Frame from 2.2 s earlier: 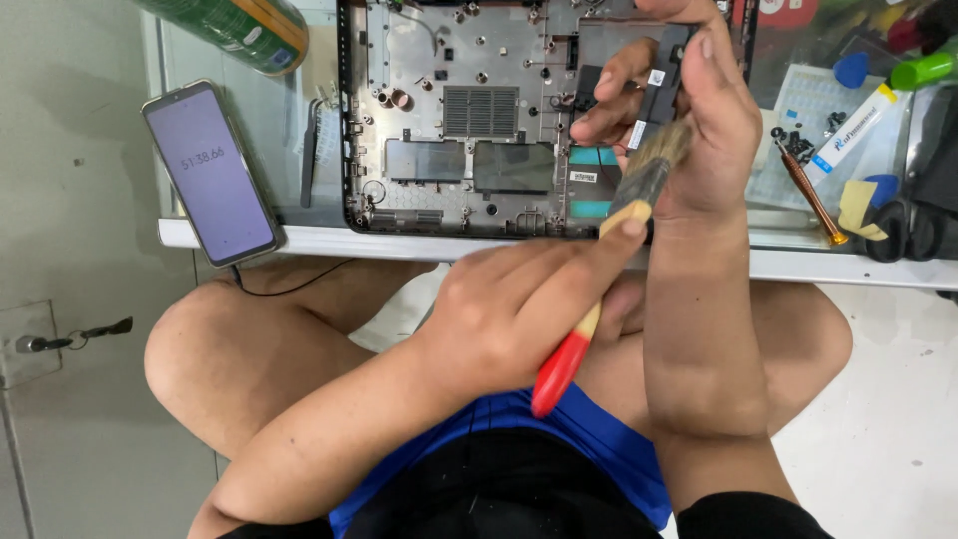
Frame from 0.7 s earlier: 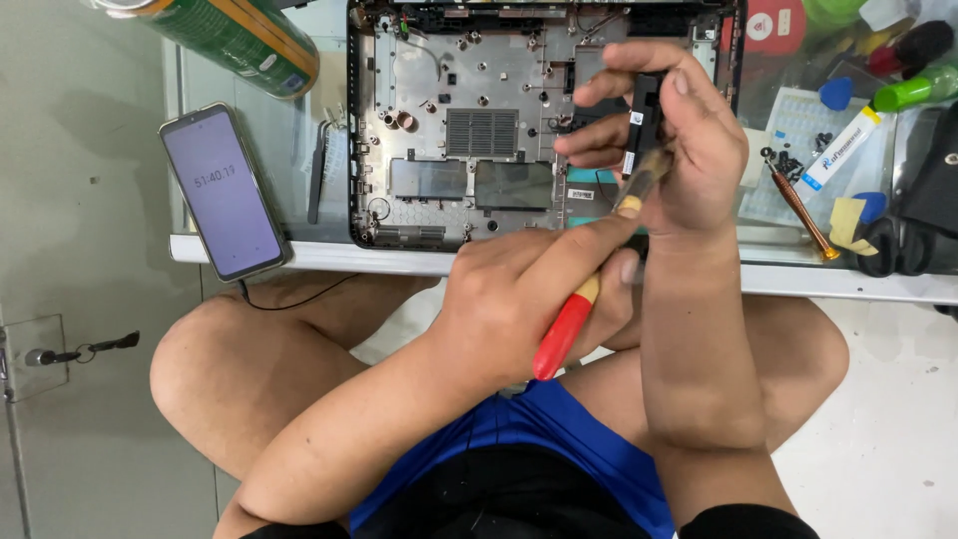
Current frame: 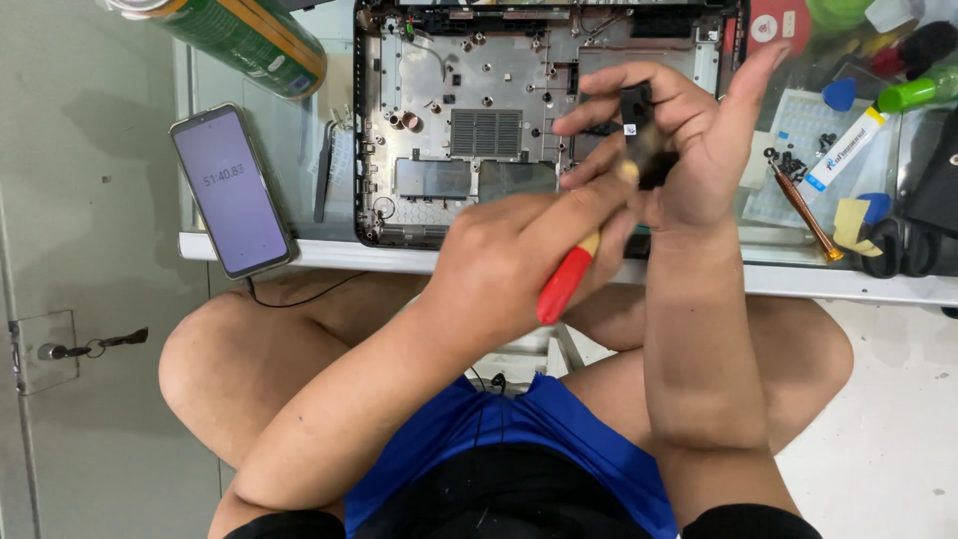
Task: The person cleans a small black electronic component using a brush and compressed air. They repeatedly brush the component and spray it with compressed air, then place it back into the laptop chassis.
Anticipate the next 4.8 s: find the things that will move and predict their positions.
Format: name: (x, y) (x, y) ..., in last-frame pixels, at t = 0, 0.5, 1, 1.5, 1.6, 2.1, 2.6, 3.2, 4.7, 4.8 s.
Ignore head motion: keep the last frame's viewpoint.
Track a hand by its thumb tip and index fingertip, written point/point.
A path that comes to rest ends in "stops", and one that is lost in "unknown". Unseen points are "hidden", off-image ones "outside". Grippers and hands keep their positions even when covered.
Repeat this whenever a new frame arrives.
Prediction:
wooden paintbrush with red-tipped handle: (602, 222) (608, 189) (590, 219) (478, 243) (437, 246) (507, 249) (582, 211) (469, 181) (470, 171) (470, 171)
small black laptop speaker module: (641, 132) (626, 96) (609, 106) (633, 127) (644, 118) (657, 107) (641, 121) (634, 128) (681, 114) (682, 109)
left hand: (623, 207)/(623, 182) (608, 213)/(627, 182) (606, 238)/(611, 209) (492, 240)/(489, 212) (448, 244)/(449, 215) (516, 273)/(514, 217) (584, 217)/(600, 162) (451, 225)/(474, 183) (684, 172)/(642, 149) (681, 188)/(644, 137)
right hand: (775, 55)/(587, 92) (763, 75)/(568, 84) (739, 71)/(555, 100) (629, 82)/(624, 60) (657, 68)/(647, 65) (683, 41)/(644, 55) (648, 65)/(626, 82) (631, 64)/(630, 61) (793, 51)/(680, 26) (798, 47)/(686, 30)

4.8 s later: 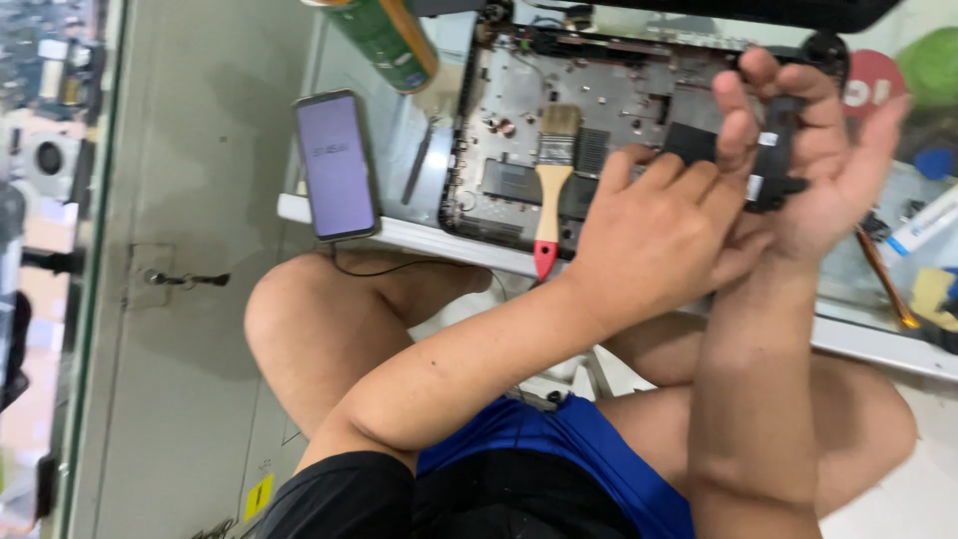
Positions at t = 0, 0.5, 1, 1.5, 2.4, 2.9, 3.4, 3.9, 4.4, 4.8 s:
wooden paintbrush with red-tipped handle: (552, 186) (552, 186) (552, 186) (552, 186) (552, 186) (552, 186) (552, 186) (552, 186) (593, 168) (728, 161)
small black laptop speaker module: (774, 154) (788, 154) (805, 152) (787, 157) (794, 160) (801, 152) (799, 153) (801, 150) (803, 149) (791, 164)
green and orange spray can: (382, 37) (382, 37) (418, 10) (676, 256) (702, 198) (609, 137) (515, 75) (417, 11) stops
left hand: (768, 222)/(738, 171) outside outside (681, 288)/(771, 175) (705, 222)/(792, 98) unknown
right hand: (899, 112)/(790, 84) (893, 115)/(809, 66) outside/(816, 64) (941, 118)/(783, 70) (947, 113)/(792, 67) (927, 119)/(815, 59) (931, 122)/(816, 61) (954, 115)/(823, 60) (954, 116)/(819, 64) (946, 105)/(797, 72)

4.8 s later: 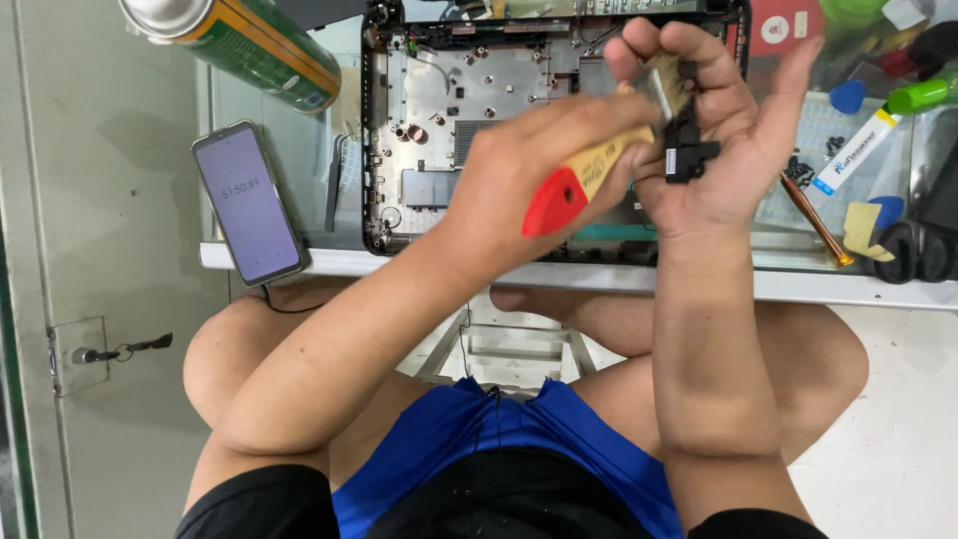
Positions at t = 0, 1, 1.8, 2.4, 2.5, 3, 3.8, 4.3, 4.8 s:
wooden paintbrush with red-tipped handle: (611, 150) (642, 231) (631, 214) (605, 191) (623, 237) (608, 226) (618, 221) (611, 168) (625, 193)
small black laptop speaker module: (683, 138) (665, 124) (667, 131) (680, 142) (671, 131) (673, 140) (665, 172) (683, 148) (672, 153)
left hand: (639, 159)/(652, 132) (639, 248)/(665, 233) (649, 212)/(657, 199) (634, 180)/(648, 150) (646, 221)/(655, 201) (641, 215)/(652, 211) (626, 182)/(658, 164) (637, 163)/(650, 108) (647, 172)/(659, 128)
right hand: (816, 55)/(670, 40) (812, 63)/(649, 71) (816, 63)/(639, 74) (818, 58)/(630, 59) (819, 62)/(631, 67) (812, 62)/(632, 67) (770, 57)/(590, 104) (827, 54)/(648, 67) (809, 54)/(629, 70)

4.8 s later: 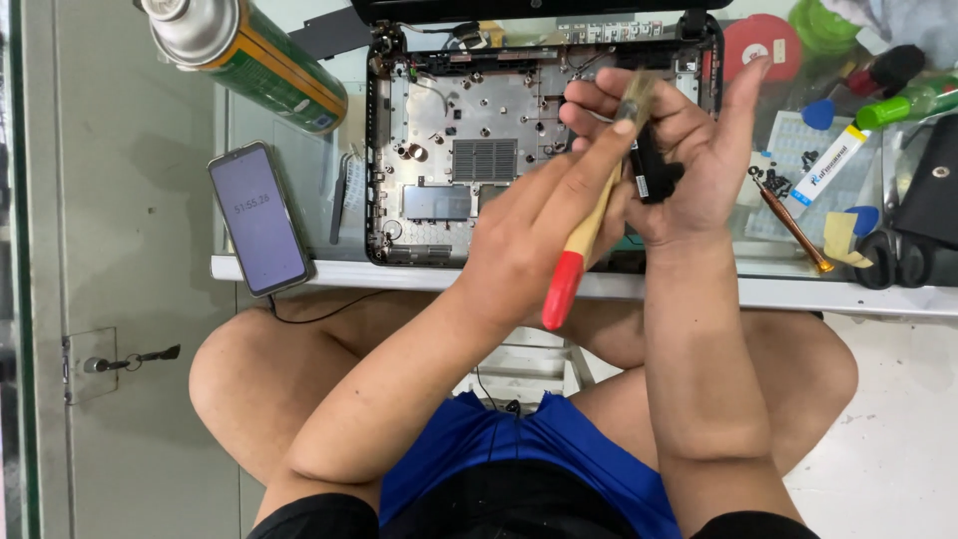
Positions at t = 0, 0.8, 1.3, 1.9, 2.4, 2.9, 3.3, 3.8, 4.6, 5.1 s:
wooden paintbrush with red-tipped handle: (602, 195) (600, 165) (562, 149) (578, 154) (583, 124) (511, 162) (513, 174) (480, 166) stops
small black laptop speaker module: (648, 162) (645, 152) (637, 113) (634, 139) (632, 159) (641, 134) (635, 130) (655, 121) stops
green and orange spray can: (260, 67) (260, 67) (260, 67) (260, 67) (260, 67) (260, 67) (260, 67) (260, 67) (534, 262) (589, 224)
left hand: (624, 177)/(629, 136) (653, 184)/(617, 158) (595, 151)/(594, 129) (575, 130)/(609, 114) (574, 130)/(624, 104) (518, 148)/(496, 130) (507, 168)/(494, 147) (304, 34)/outside (573, 275)/(576, 173) (633, 243)/(649, 138)
right hand: (764, 71)/(607, 88) (763, 83)/(654, 88) (779, 80)/(651, 42) (684, 74)/(593, 87) (696, 66)/(589, 81) (738, 66)/(618, 78) (733, 71)/(615, 77) (777, 82)/(652, 65) (800, 71)/(656, 57) (792, 70)/(646, 59)

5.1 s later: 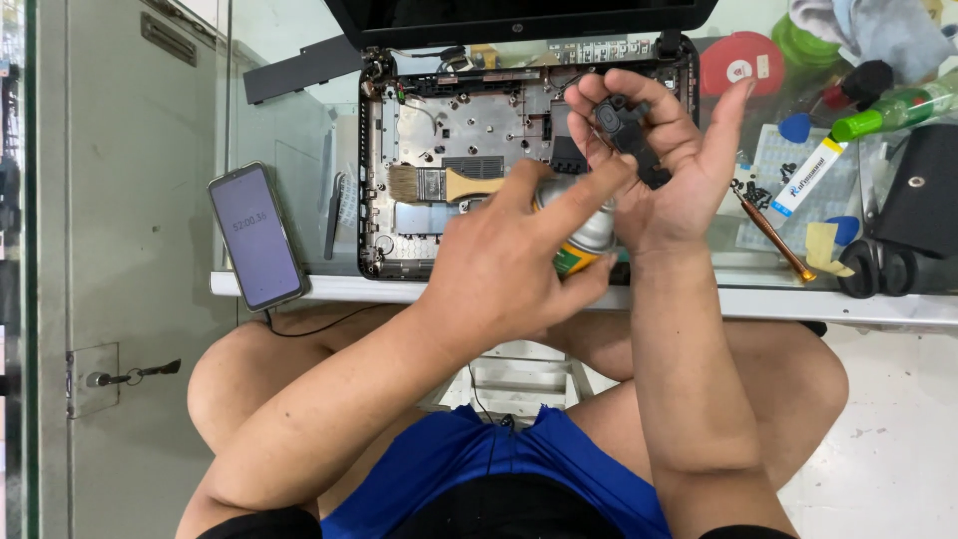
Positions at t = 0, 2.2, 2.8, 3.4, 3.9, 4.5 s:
wooden paintbrush with red-tipped handle: (467, 186) (467, 186) (467, 186) (471, 159) (617, 229) (584, 180)
small black laptop speaker module: (632, 141) (665, 125) (671, 120) (663, 129) (656, 124) (660, 153)
green and orange spray can: (566, 240) (253, 120) (243, 95) stops
left hand: (608, 257)/(617, 158) (231, 43)/(182, 38) (256, 76)/(93, 48) (467, 171)/(458, 144) (631, 239)/(641, 208) (591, 194)/(608, 165)
right hand: (748, 92)/(613, 83) (749, 105)/(662, 62) (774, 94)/(674, 53) (775, 94)/(657, 67) (779, 94)/(654, 81) (769, 95)/(635, 77)

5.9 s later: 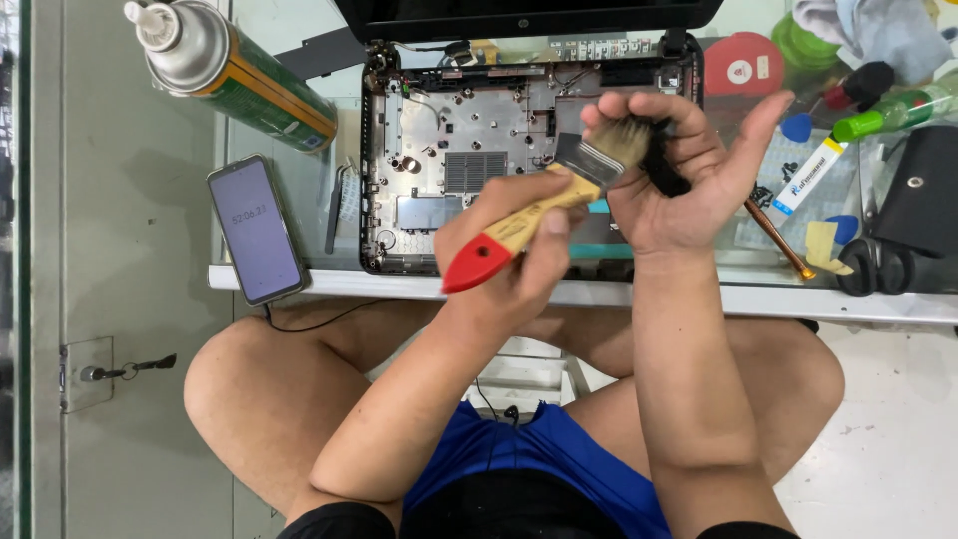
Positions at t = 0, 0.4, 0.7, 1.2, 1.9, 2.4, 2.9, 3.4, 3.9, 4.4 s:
wooden paintbrush with red-tipped handle: (551, 202) (567, 200) (575, 199) (630, 234) (627, 250) (630, 244) (592, 232) (570, 232) (567, 212) (574, 199)
small black laptop speaker module: (660, 157) (652, 162) (657, 160) (652, 133) (641, 136) (639, 133) (641, 141) (634, 149) (635, 140) (642, 148)
left hand: (557, 213)/(559, 183) (578, 220)/(589, 187) (577, 216)/(591, 183) (610, 252)/(636, 241) (620, 271)/(648, 247) (617, 282)/(627, 259) (595, 248)/(594, 243) (583, 246)/(595, 219) (577, 218)/(588, 196) (583, 214)/(592, 185)
right hand: (781, 110)/(639, 109) (783, 117)/(627, 111) (782, 111)/(636, 103) (776, 100)/(645, 94) (775, 104)/(636, 85) (776, 105)/(635, 82) (779, 98)/(632, 90) (768, 98)/(621, 100) stops

